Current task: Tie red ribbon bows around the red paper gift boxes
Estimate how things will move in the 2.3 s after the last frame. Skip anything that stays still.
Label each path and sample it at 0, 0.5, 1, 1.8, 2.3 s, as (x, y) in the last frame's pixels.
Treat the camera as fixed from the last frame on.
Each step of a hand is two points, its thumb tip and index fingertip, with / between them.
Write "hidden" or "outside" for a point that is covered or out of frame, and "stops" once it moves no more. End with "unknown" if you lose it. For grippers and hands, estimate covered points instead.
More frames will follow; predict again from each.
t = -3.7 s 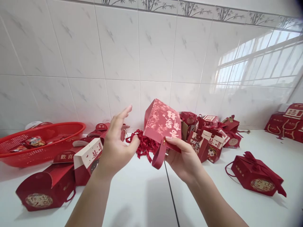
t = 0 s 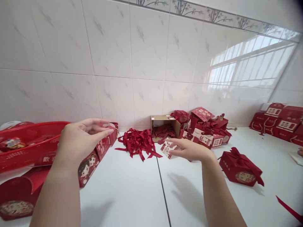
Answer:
red and cream gift box with cartoon couple: (88, 166) (86, 165) (87, 165) (152, 155) (152, 153)
left hand: (109, 131)/(104, 124) (101, 139)/(83, 138) (100, 146)/(99, 138) (144, 136)/(142, 131) (146, 134)/(142, 130)
right hand: (171, 152)/(164, 141) (168, 154)/(163, 143) (165, 152)/(160, 141) (163, 130)/(164, 117) (164, 130)/(165, 132)

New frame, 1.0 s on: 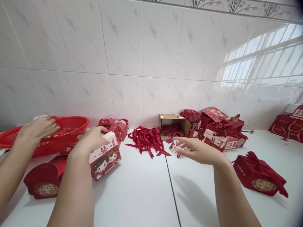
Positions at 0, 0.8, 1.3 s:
red and cream gift box with cartoon couple: (104, 156) (167, 152) (165, 150)
left hand: (115, 140)/(113, 132) (158, 133)/(156, 128) (160, 131)/(156, 127)
right hand: (177, 150)/(171, 139) (177, 128)/(178, 115) (178, 128)/(179, 130)

